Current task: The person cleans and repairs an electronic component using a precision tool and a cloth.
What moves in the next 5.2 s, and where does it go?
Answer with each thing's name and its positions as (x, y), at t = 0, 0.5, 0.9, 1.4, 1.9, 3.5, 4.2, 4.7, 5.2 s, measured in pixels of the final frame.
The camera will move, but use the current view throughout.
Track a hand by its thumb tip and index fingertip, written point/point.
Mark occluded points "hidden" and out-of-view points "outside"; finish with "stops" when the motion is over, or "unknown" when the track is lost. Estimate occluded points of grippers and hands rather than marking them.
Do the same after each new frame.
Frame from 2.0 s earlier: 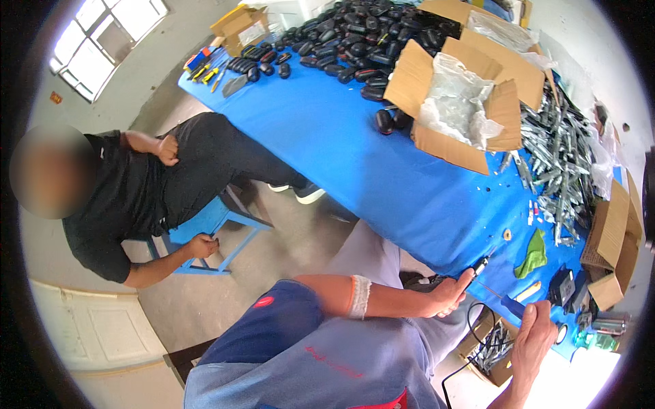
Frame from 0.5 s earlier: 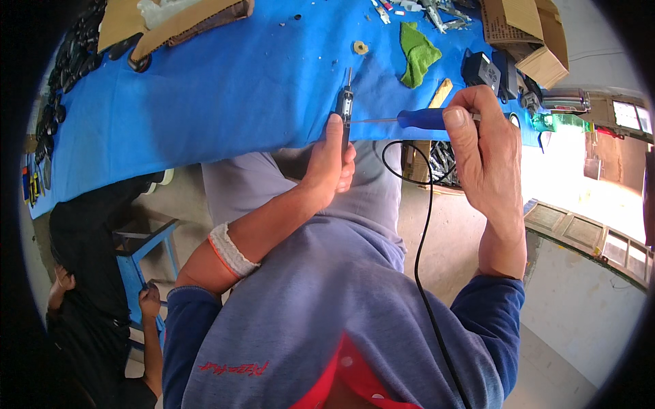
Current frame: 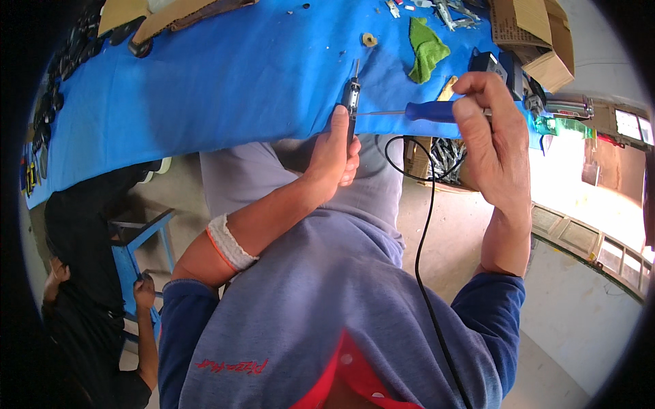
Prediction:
right hand: (457, 99)/(465, 97) (451, 101)/(457, 95) (451, 106)/(457, 100) (457, 104)/(463, 99) (454, 106)/(463, 104) (465, 107)/(466, 107) (448, 126)/(453, 115) (446, 111)/(461, 100) (455, 110)/(465, 104)

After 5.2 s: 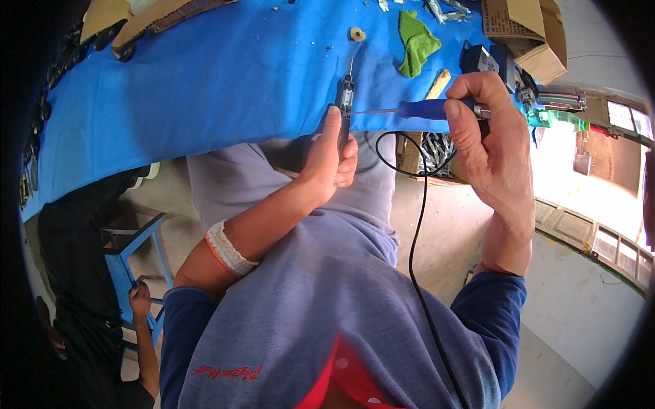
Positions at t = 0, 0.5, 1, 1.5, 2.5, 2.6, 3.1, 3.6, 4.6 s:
blue-handled screwdriver: (422, 109) (432, 120) (441, 133) (440, 140) (440, 142) (441, 141) (440, 140) (438, 145) (439, 146)
right hand: (449, 105)/(459, 98) (470, 118)/(471, 117) (482, 137)/(479, 136) (477, 145)/(475, 144) (476, 147)/(473, 146) (477, 147)/(475, 146) (477, 147)/(476, 145) (474, 153)/(473, 150) (475, 155)/(474, 152)

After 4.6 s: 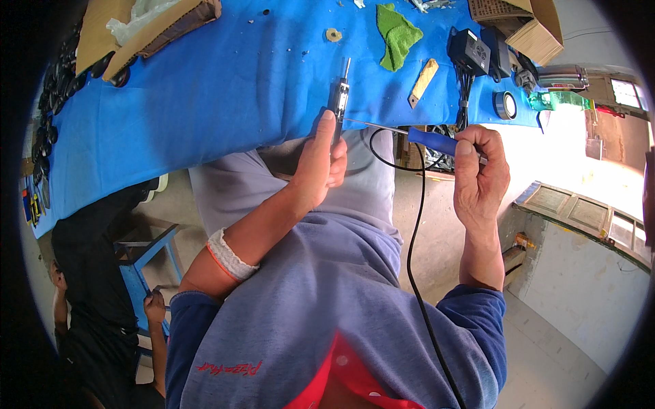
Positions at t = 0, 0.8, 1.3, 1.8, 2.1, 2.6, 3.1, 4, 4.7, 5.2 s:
blue-handled screwdriver: (423, 138) (419, 153) (420, 150) (419, 150) (420, 150) (418, 143) (416, 108) (411, 103) (404, 84) (401, 81)
right hand: (462, 143)/(462, 141) (445, 165)/(456, 161) (448, 161)/(457, 159) (448, 163)/(457, 158) (451, 162)/(458, 158) (452, 154)/(457, 145) (447, 87)/(457, 94) (445, 89)/(451, 90) (430, 63)/(441, 60) (423, 67)/(431, 64)

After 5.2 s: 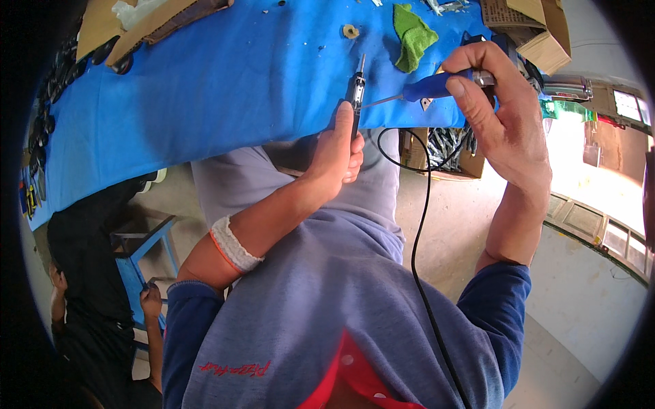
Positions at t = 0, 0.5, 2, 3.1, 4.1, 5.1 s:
blue-handled screwdriver: (427, 88) (427, 92) (432, 95) (434, 101) (428, 107) (432, 107)
right hand: (451, 77)/(455, 73) (455, 75)/(460, 75) (462, 78)/(471, 83) (461, 85)/(475, 89) (459, 99)/(460, 94) (456, 100)/(468, 97)

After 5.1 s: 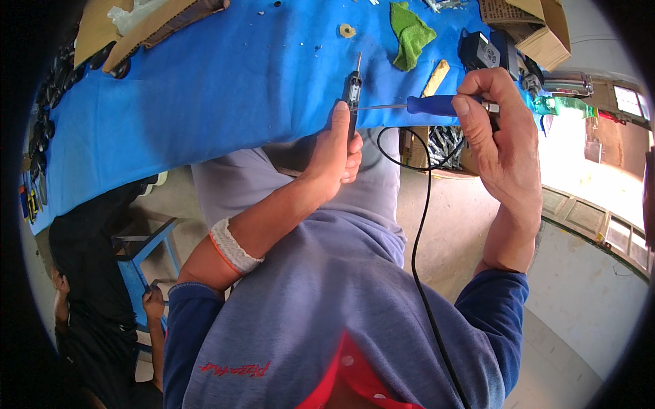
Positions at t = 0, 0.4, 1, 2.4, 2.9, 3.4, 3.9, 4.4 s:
blue-handled screwdriver: (430, 105) (431, 103) (431, 105) (427, 113) (431, 112) (428, 113) (431, 114) (441, 123)
right hand: (455, 98)/(467, 95) (462, 91)/(472, 94) (462, 93)/(472, 98) (452, 111)/(462, 106) (459, 101)/(477, 107) (452, 115)/(462, 100) (461, 113)/(469, 102) (474, 132)/(478, 120)

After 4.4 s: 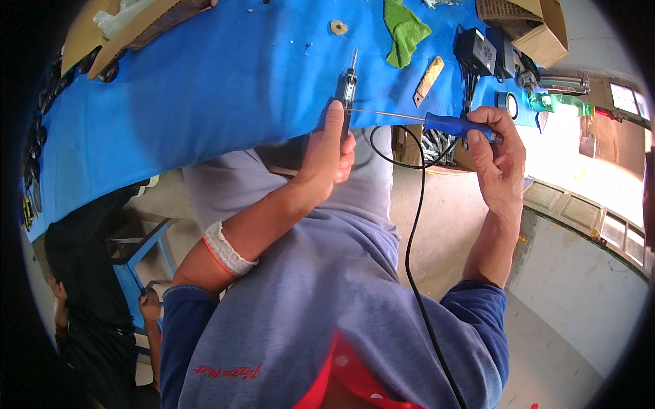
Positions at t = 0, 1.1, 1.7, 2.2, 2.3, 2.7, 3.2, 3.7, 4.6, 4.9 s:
blue-handled screwdriver: (437, 123) (441, 132) (440, 130) (444, 135) (446, 135) (442, 144) (437, 143) stops
right hand: (470, 132)/(474, 121) (486, 135)/(467, 136) (482, 134)/(464, 127) (482, 146)/(471, 136) (483, 149)/(474, 139) (479, 154)/(471, 147) (474, 151)/(466, 146) (474, 153)/(466, 148) stops

